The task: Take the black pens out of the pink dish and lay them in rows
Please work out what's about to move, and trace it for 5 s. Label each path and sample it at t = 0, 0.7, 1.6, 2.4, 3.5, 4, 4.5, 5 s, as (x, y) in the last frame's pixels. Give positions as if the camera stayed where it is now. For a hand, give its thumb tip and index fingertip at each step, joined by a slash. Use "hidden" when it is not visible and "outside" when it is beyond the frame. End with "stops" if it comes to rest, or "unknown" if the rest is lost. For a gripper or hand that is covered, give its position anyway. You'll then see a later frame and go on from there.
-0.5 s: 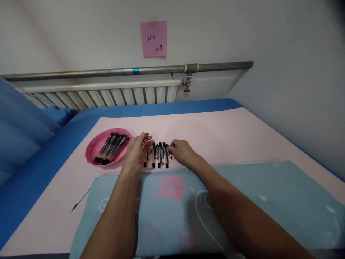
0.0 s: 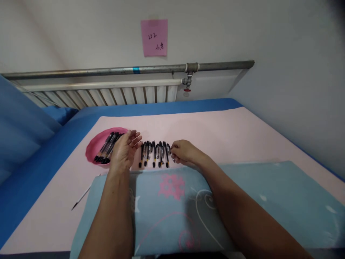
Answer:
black pen with clear barrel: hidden hidden hidden (157, 138) (158, 147) (159, 148) (160, 147) (157, 147)
black pen cap: hidden hidden hidden (149, 126) (135, 139) (133, 140) hidden hidden
right hand: (174, 151)/(172, 153) (175, 163)/(172, 161) (176, 155)/(175, 155) (162, 148)/(162, 152) (160, 153)/(163, 153) (159, 147)/(159, 153) (160, 146)/(161, 150) (160, 151)/(163, 152)

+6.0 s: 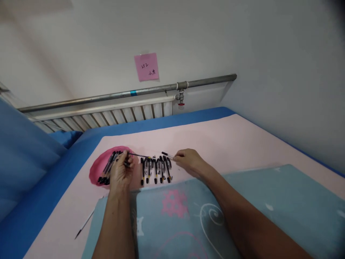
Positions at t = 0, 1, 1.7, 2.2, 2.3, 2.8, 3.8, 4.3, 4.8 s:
black pen with clear barrel: (171, 158) (170, 168) stops
thin pen refill: (141, 156) (154, 161) (175, 161) (175, 166) (175, 166) (173, 168) stops
black pen cap: (126, 164) (132, 160) (143, 160) (144, 160) (144, 160) (144, 161) (149, 161) (150, 162) (152, 162)
left hand: (128, 151)/(126, 154) (144, 153)/(143, 154) (156, 155)/(153, 157) (156, 155)/(153, 158) (156, 155)/(153, 159) (157, 156)/(153, 159) (160, 156)/(158, 160) (162, 157)/(160, 160) (163, 158)/(162, 160)
right hand: (175, 157)/(175, 161) (174, 166)/(172, 168) (174, 161)/(173, 164) (176, 161)/(175, 163) (174, 160)/(174, 162) (172, 164)/(172, 164) (178, 164)/(176, 165) (182, 174)/(177, 173) (183, 173)/(176, 174)

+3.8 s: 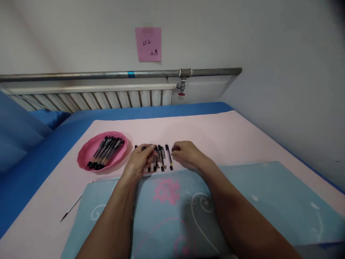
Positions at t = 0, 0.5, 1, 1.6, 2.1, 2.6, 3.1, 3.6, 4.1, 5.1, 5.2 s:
black pen cap: (144, 148) (146, 149) (147, 149) (161, 145) (165, 146) (171, 155) (171, 156) hidden hidden hidden hidden
black pen with clear barrel: hidden hidden hidden hidden hidden hidden hidden (147, 141) (152, 153) stops
black pen cap: hidden hidden hidden hidden hidden hidden hidden (141, 130) (138, 138) (129, 142) (129, 143)
left hand: (157, 144)/(154, 148) (159, 145)/(156, 148) (160, 146)/(158, 148) (157, 142)/(160, 143) (155, 139)/(158, 137) unknown
right hand: (174, 153)/(171, 154) (177, 163)/(171, 163) (177, 163)/(171, 163) (164, 151)/(161, 152) (165, 152)/(163, 148) (170, 153)/(171, 152) (170, 149)/(171, 154) (160, 147)/(158, 150) (159, 159)/(159, 163) (153, 156)/(154, 161) (154, 157)/(155, 161)

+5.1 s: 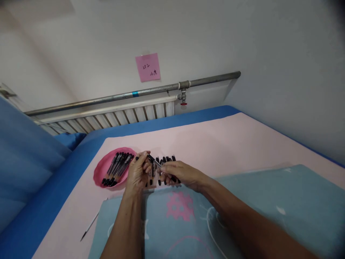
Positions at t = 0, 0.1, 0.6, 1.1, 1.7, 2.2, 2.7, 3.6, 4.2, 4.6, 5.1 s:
black pen with clear barrel: (161, 167) (162, 168) (163, 166) (162, 168) (171, 159) (184, 167) stops
thin pen refill: hidden hidden hidden hidden (142, 160) (155, 165) (155, 165) (159, 169) (170, 172) (186, 162) (187, 167)
black pen cap: (138, 158) (138, 158) (138, 159) (138, 159) (127, 167) (138, 168) (140, 169) (142, 168) (146, 161) (137, 161) (145, 161)
left hand: (149, 152)/(149, 152) (148, 152)/(149, 152) (149, 152)/(149, 152) (150, 152)/(149, 152) (129, 152)/(126, 157) (142, 152)/(142, 153) (144, 153)/(144, 154) (149, 154)/(148, 156) (156, 155)/(155, 156) (149, 155)/(147, 155) (158, 157)/(154, 158)
right hand: (161, 170)/(163, 175) (162, 171)/(164, 175) (163, 168)/(164, 170) (163, 168)/(164, 173) (177, 161)/(176, 163) (184, 165)/(185, 168) (185, 168)/(182, 167) (186, 166)/(182, 166) (172, 173)/(171, 175) (190, 168)/(187, 168) (188, 172)/(185, 170)

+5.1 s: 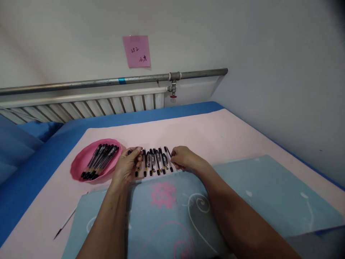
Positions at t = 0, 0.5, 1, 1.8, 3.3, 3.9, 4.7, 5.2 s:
black pen cap: (130, 153) (141, 154) (143, 154) (150, 163) (172, 156) (171, 155) hidden hidden
black pen with clear barrel: hidden hidden hidden hidden hidden hidden (151, 151) (149, 160)
black pen cap: hidden hidden hidden hidden hidden hidden (144, 138) (133, 147)
left hand: (144, 148)/(140, 149) (155, 152)/(149, 153) (155, 152)/(150, 153) (158, 152)/(156, 156) (97, 151)/(95, 149) (111, 158)/(107, 157) (152, 149)/(151, 149) (131, 142)/(132, 142)
right hand: (173, 162)/(171, 161) (174, 161)/(172, 160) (174, 162)/(171, 160) (172, 158)/(171, 160) (172, 153)/(172, 155) (172, 152)/(172, 155) (156, 156)/(156, 160) (156, 166)/(157, 170)

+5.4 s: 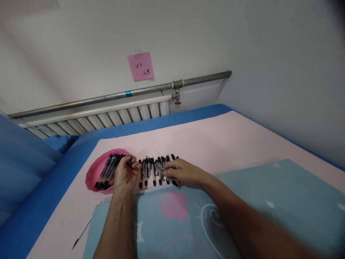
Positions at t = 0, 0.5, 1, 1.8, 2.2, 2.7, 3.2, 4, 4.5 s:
black pen with clear barrel: (162, 170) (161, 170) (160, 171) (160, 169) (160, 168) (160, 168) (160, 162) (168, 163) (185, 162)
black pen cap: (130, 164) (136, 162) (134, 161) (133, 161) (133, 161) (133, 161) (128, 168) (119, 168) (127, 168)
thin pen refill: hidden hidden hidden hidden hidden hidden hidden (134, 158) (143, 162)
left hand: (135, 155)/(133, 157) (147, 155)/(150, 153) (145, 154)/(147, 152) (144, 154)/(147, 152) (144, 154)/(146, 152) (144, 154)/(146, 152) (132, 155)/(130, 157) (119, 155)/(118, 157) (130, 156)/(128, 158)
right hand: (165, 175)/(167, 179) (163, 173)/(165, 179) (161, 169)/(162, 176) (160, 168)/(160, 174) (160, 168)/(160, 174) (160, 166)/(162, 172) (162, 164)/(164, 166) (172, 164)/(170, 166) (186, 161)/(185, 162)

